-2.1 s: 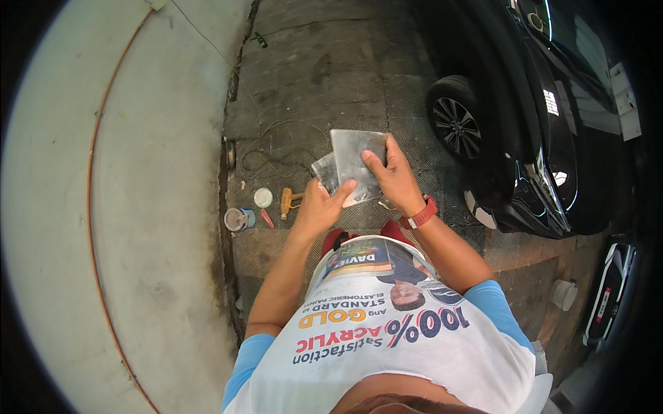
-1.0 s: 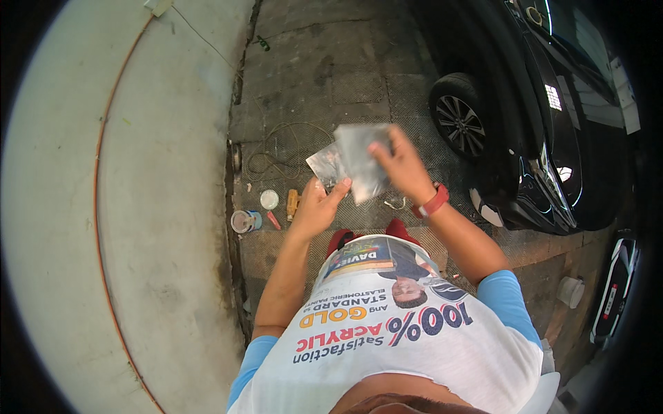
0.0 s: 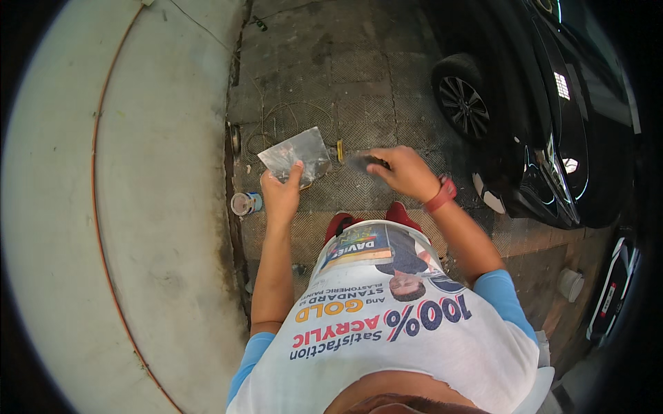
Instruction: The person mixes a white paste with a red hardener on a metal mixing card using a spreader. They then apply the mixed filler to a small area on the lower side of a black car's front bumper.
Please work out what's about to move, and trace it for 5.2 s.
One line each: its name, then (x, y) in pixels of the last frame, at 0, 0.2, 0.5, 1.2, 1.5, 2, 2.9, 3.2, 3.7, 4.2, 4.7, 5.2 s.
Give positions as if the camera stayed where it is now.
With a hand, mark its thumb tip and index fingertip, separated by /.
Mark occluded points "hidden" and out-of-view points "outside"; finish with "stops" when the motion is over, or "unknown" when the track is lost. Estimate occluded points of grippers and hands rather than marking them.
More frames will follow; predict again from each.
smudged metal mixing card: (296, 158) (311, 151) (338, 176) (365, 183) (406, 157) (391, 108) (291, 18) (282, 30) (277, 13) (235, 15) (214, 85) (196, 140)
plain metal spreader card: (366, 165) (308, 188) (393, 164) (350, 146) (292, 151) (376, 130) (278, 31) (273, 44) (271, 25) (275, 39) (238, 78) (211, 157)
left hand: (303, 164)/(298, 161) (321, 173)/(314, 163) (336, 182)/(327, 164) (339, 173)/(333, 167) (283, 152)/(269, 145) (381, 114)/(382, 123) (291, 30)/(296, 38) (285, 37)/(291, 45) (284, 18)/(287, 27) (276, 37)/(279, 44) (232, 81)/(234, 84) (211, 168)/(214, 171)
right hand: (370, 168)/(358, 154) (340, 185)/(313, 173) (398, 151)/(391, 139) (372, 167)/(371, 169) (409, 144)/(399, 135) (406, 104)/(401, 102) (366, 20)/(367, 25) (410, 72)/(417, 78) (332, 4)/(333, 7) (238, 10)/(235, 15) (224, 76)/(229, 77) (196, 133)/(197, 138)

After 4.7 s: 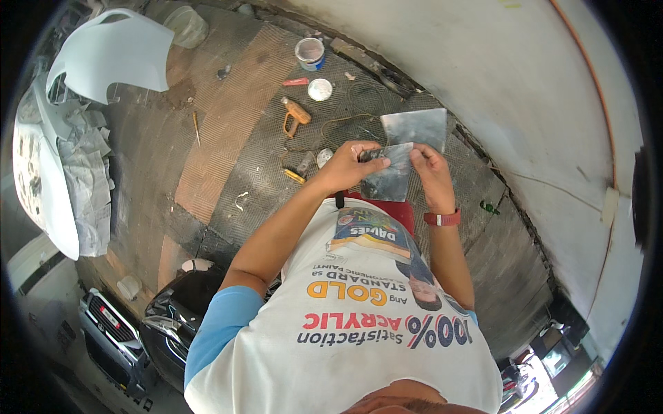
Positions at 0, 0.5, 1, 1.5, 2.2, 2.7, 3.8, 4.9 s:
smudged metal mixing card: (415, 130) (369, 53) (346, 17) (350, 29) (333, 45) (317, 39) (279, 53) (280, 62)
plain metal spreader card: (386, 173) (312, 66) (315, 49) (300, 49) (278, 49) (288, 96) (265, 44) (279, 53)
left hand: (387, 164)/(386, 159) (291, 63)/(296, 61) (303, 49)/(298, 54) (291, 48)/(284, 56) (291, 48)/(282, 52) (294, 94)/(290, 97) (274, 54)/(272, 51) (274, 63)/(275, 61)
right hand: (414, 154)/(409, 157) (374, 60)/(372, 56) (355, 18)/(345, 12) (358, 27)/(341, 20) (333, 39)/(330, 40) (318, 38)/(316, 36) (277, 36)/(274, 35) (313, 55)/(311, 53)

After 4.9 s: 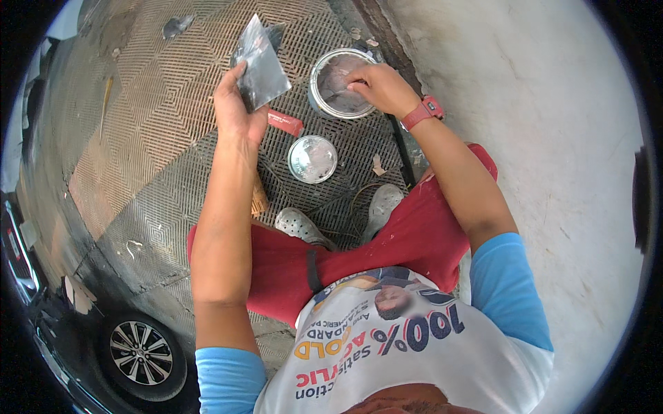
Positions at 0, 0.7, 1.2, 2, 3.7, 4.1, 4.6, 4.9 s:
smudged metal mixing card: (260, 66) (289, 101) (300, 105) (301, 105) (282, 74) (316, 62) (302, 58) (292, 48)
plain metal spreader card: (271, 39) (300, 69) (309, 73) (308, 74) (246, 54) (277, 43) (260, 43) (251, 44)
long metal stirring stick: (352, 87) hidden hidden hidden (402, 78) (424, 91) (377, 101) (401, 99)
left hand: (239, 62)/(252, 55) (277, 95)/(286, 89) (291, 102)/(302, 84) (292, 103)/(301, 86) (268, 68)/(265, 63) (295, 51)/(300, 47) (277, 49)/(292, 49) (258, 48)/(273, 39)
right hand: (350, 87)/(348, 79) (368, 56)/(366, 56) (360, 81)/(348, 73) (365, 84)/(368, 85) (451, 77)/(434, 75) (518, 181)/(499, 161) (454, 202)/(439, 183) (502, 194)/(490, 168)

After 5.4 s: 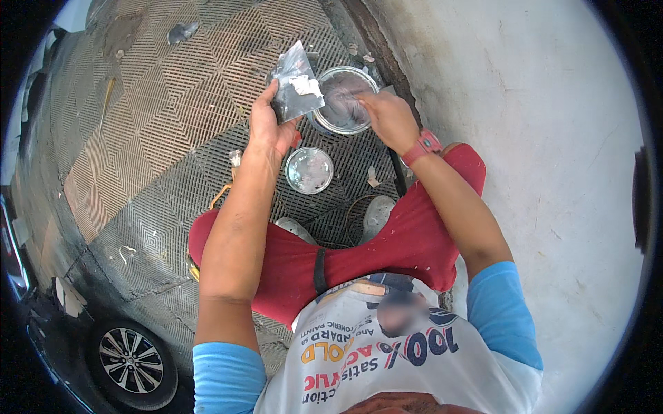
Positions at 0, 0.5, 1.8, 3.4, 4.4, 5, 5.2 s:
smudged metal mixing card: (295, 85) (306, 91) (314, 58) (359, 27) (246, 67) (257, 68) (242, 63)
plain metal spreader card: hidden hidden (275, 39) hidden hidden (313, 36) (295, 65)
long metal stirring stick: (353, 97) (349, 103) (390, 109) hidden hidden (284, 133) (284, 133)
left hand: (275, 81)/(291, 76) (287, 86)/(303, 84) (283, 49)/(296, 43) (309, 35)/(323, 32) (213, 71)/(222, 54) (227, 61)/(231, 46) (214, 62)/(215, 49)
right hand: (367, 104)/(361, 101) (351, 110)/(347, 108) (461, 200)/(449, 183) outside (313, 102)/(251, 70) (333, 70)/(290, 27) (323, 99)/(268, 88)

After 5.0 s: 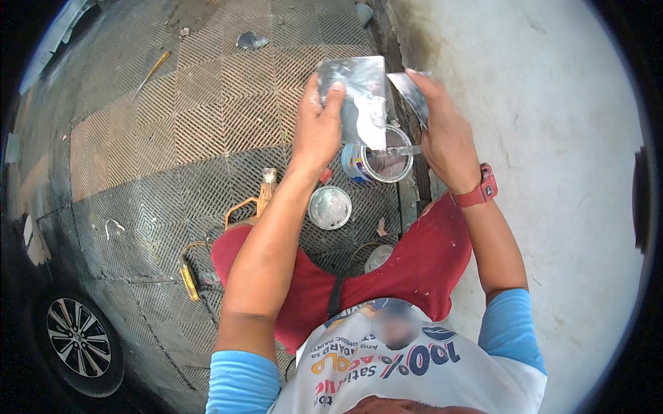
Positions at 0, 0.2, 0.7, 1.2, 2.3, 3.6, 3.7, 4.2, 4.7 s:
smudged metal mixing card: (354, 100) (345, 91) (336, 93) (321, 99) (274, 90) (318, 95) (317, 95) (318, 97) (329, 100)
plain metal spreader card: (409, 95) (390, 111) (376, 101) (273, 72) (294, 70) (281, 85) (279, 85) (279, 85) (289, 85)
red hardener tube: (325, 176) (325, 176) (325, 176) (325, 176) (451, 95) (467, 92) (461, 90) (452, 95) (447, 93)
left hand: (339, 84)/(336, 73) (330, 79)/(322, 69) (304, 80)/(314, 73) (284, 75)/(297, 72) (254, 81)/(261, 80) (302, 83)/(301, 83) (301, 83)/(300, 84) (301, 85)/(301, 85) (312, 88)/(314, 88)
right hand: (411, 124)/(400, 83) (398, 142)/(366, 119) (394, 132)/(380, 95) (349, 74)/(339, 72) (418, 81)/(413, 79) (424, 93)/(409, 88) (421, 94)/(406, 91) (412, 99)/(401, 87) (410, 98)/(394, 98)

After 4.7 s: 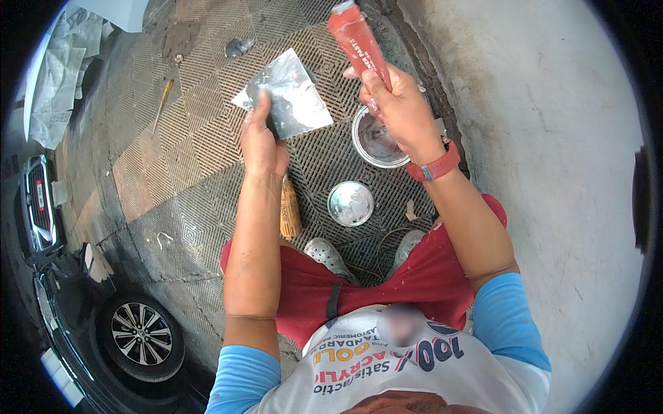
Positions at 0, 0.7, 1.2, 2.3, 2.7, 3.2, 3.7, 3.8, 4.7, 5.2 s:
smudged metal mixing card: (290, 96) (300, 95) (303, 98) (324, 105) (324, 105) (323, 106) (324, 107) (324, 107) (324, 105) (267, 87)
plain metal spreader card: (241, 98) (249, 93) (251, 92) (278, 85) (276, 85) (275, 86) (275, 87) (275, 87) (279, 90) (220, 94)
red hardener tube: (362, 52) (363, 60) (360, 73) (369, 77) (364, 80) (358, 75) (353, 79) (352, 80) (352, 89) (340, 148)
left hand: (261, 93)/(274, 88) (272, 89)/(286, 85) (277, 89)/(292, 85) (303, 92)/(314, 93) (301, 92)/(313, 93) (301, 93)/(314, 94) (303, 93)/(316, 94) (303, 94)/(316, 94) (300, 95)/(315, 93) (236, 89)/(251, 80)
right hand: (363, 68)/(348, 73) (370, 66)/(360, 80) (369, 70)/(355, 79) (368, 64)/(363, 79) (364, 73)/(362, 83) (361, 76)/(371, 83) (356, 80)/(371, 88) (355, 82)/(372, 89) (358, 86)/(363, 90) (338, 139)/(337, 142)

